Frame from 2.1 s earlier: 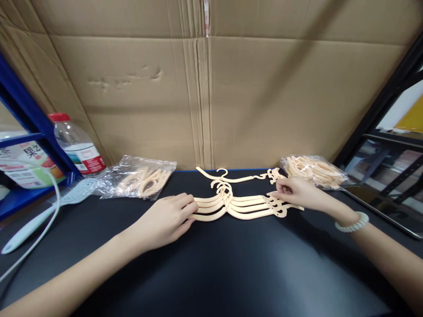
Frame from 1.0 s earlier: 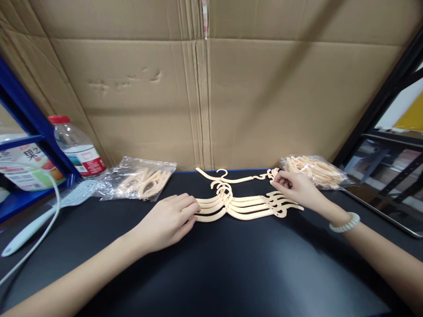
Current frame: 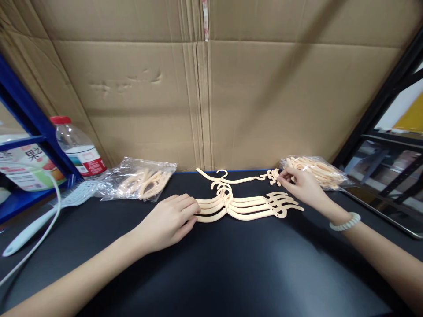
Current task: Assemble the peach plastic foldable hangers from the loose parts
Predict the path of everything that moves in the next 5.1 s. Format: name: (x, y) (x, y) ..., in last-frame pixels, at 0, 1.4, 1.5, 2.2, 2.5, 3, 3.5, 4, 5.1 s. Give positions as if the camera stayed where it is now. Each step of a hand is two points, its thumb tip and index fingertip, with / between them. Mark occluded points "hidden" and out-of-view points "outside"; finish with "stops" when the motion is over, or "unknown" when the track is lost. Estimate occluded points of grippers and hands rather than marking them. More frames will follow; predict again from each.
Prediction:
peach plastic foldable hanger: (221, 180) (221, 180) (221, 180) (221, 180) (221, 180) (221, 180) (222, 181) (222, 179) (212, 190)
left hand: (194, 215)/(197, 219) (194, 215)/(199, 218) (194, 216)/(198, 218) (194, 215)/(197, 218) (193, 216)/(197, 219) (195, 212)/(199, 211) (201, 187)/(209, 181) (215, 181)/(215, 174) (200, 205)/(203, 198)
right hand: (278, 177)/(279, 182) (279, 178)/(275, 180) (279, 178)/(275, 180) (279, 179)/(274, 180) (278, 180)/(273, 181) (275, 181)/(271, 183) (265, 177)/(260, 176) (257, 177)/(256, 180) (271, 185)/(267, 182)

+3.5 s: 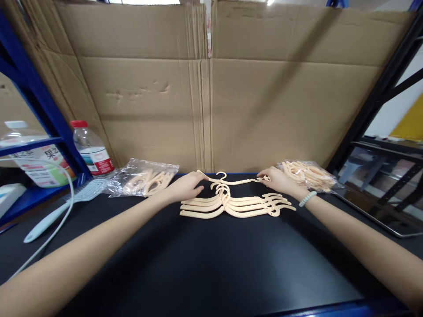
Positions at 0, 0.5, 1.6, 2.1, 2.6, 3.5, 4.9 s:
peach plastic foldable hanger: (221, 181) (221, 180) (211, 188) (213, 196) (212, 198) (214, 200) (207, 188)
peach hooked hanger end piece: (262, 179) (256, 178) (258, 175) (274, 189) (263, 188) (263, 188) (271, 192)
left hand: (202, 186)/(209, 181) (214, 182)/(215, 176) (201, 201)/(203, 195) (201, 206)/(203, 201) (202, 207)/(204, 203) (202, 208)/(206, 205) (199, 201)/(203, 197)
right hand: (262, 179)/(257, 178) (254, 179)/(253, 182) (264, 184)/(261, 182) (258, 198)/(259, 197) (257, 199)/(257, 204) (257, 200)/(260, 207) (273, 186)/(267, 188)

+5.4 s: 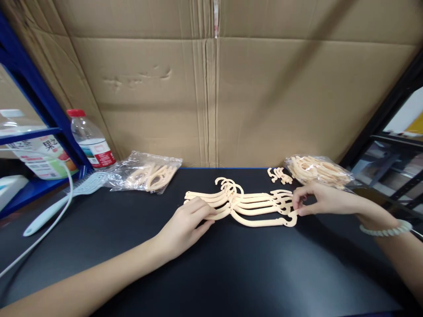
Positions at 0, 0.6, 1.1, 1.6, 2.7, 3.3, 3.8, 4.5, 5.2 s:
peach plastic foldable hanger: (231, 210) (231, 207) (230, 205) (215, 193) (224, 188) stops
peach plastic foldable hanger: (232, 204) (232, 204) (231, 200) (216, 189) (224, 184) stops
peach plastic foldable hanger: (231, 198) (231, 198) (230, 195) (216, 184) (223, 180) stops
peach plastic foldable hanger: (226, 193) (226, 193) (227, 189) (214, 180) (221, 176) stops
peach hooked hanger end piece: (292, 217) (290, 214) (312, 216) (288, 203) (293, 198) (289, 195) (279, 189) stops
left hand: (211, 218)/(217, 217) (212, 220)/(217, 221) (213, 217)/(216, 195) (203, 202)/(203, 186) (212, 195)/(212, 182) (204, 208)/(214, 191) (202, 209)/(214, 195) (204, 215)/(218, 212) (203, 216)/(217, 216)
right hand: (295, 213)/(296, 213) (289, 199)/(289, 202) (256, 221)/(251, 194) (236, 203)/(236, 183) (244, 196)/(243, 179) (248, 200)/(241, 184) (253, 196)/(244, 191) (252, 197)/(249, 200) (253, 198)/(247, 200)

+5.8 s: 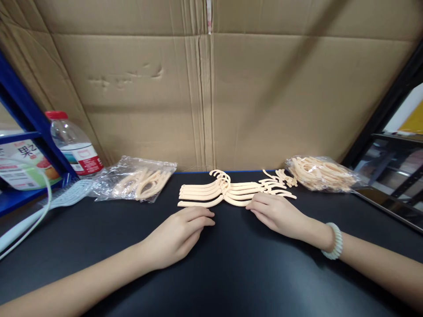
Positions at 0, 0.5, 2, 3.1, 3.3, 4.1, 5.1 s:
peach plastic foldable hanger: (224, 196) (224, 196) (224, 196) (224, 199) (226, 200) (252, 187) (246, 198)
peach hooked hanger end piece: (284, 193) (284, 193) (284, 193) (293, 197) (293, 198) hidden hidden
peach hooked hanger end piece: hidden (286, 179) hidden (187, 214) (179, 206) (177, 196) (179, 197)
left hand: (200, 228)/(216, 228) (201, 228)/(217, 228) (202, 225)/(216, 225) (208, 217)/(204, 222) (203, 211)/(195, 215) (191, 205)/(187, 204) (195, 206)/(187, 211)

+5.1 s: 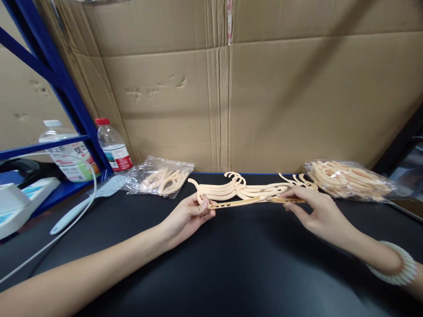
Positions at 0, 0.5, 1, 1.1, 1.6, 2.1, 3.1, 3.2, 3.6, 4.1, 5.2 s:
peach plastic foldable hanger: (263, 198) (261, 198) (259, 183) (261, 178) (252, 198) (247, 218) (245, 214) stops
peach hooked hanger end piece: hidden (335, 208) (317, 203) (314, 202) (301, 197) (305, 204) (316, 220) stops
peach hooked hanger end piece: (200, 193) (190, 193) (187, 200) (188, 193) (188, 216) (180, 222) (180, 218) stops
left hand: (214, 202)/(206, 206) (211, 208)/(198, 204) (211, 202)/(204, 202) (215, 205)/(212, 207) (237, 276)/(258, 250) (234, 272)/(248, 244) (237, 279)/(254, 267) (237, 280)/(256, 270) (238, 275)/(260, 273) (237, 268)/(253, 270) (235, 271)/(259, 277)
right hand: (287, 201)/(282, 201) (286, 205)/(279, 203) (284, 202)/(278, 200) (284, 199)/(279, 197) (278, 214)/(277, 219) (285, 229)/(280, 233) (301, 191)/(296, 192) (307, 186)/(302, 188) (320, 178)/(315, 183) unknown

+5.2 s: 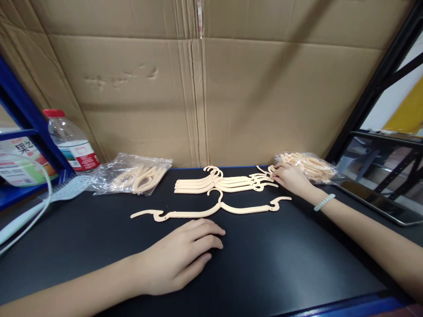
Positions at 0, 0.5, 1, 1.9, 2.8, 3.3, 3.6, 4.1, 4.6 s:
peach plastic foldable hanger: (215, 186) (215, 186) (215, 186) (215, 186) (241, 173) (250, 181) (252, 182) (250, 183) (248, 186)
peach hooked hanger end piece: (266, 172) (276, 161) (202, 214) (189, 206) (155, 180) (160, 181) (163, 182) stops
left hand: (206, 254)/(226, 255) (207, 255)/(226, 253) (216, 216)/(219, 219) (209, 214)/(207, 218) (179, 186)/(175, 191) (181, 190)/(178, 196) (185, 194)/(183, 197) (183, 196)/(178, 202) (186, 198)/(181, 202)
right hand: (273, 176)/(273, 181) (277, 162)/(278, 165) (223, 218)/(222, 222) (246, 189)/(247, 191) (260, 186)/(258, 186) (261, 190)/(263, 189) (261, 192)/(262, 190) (261, 191)/(264, 190) (261, 192)/(260, 189)

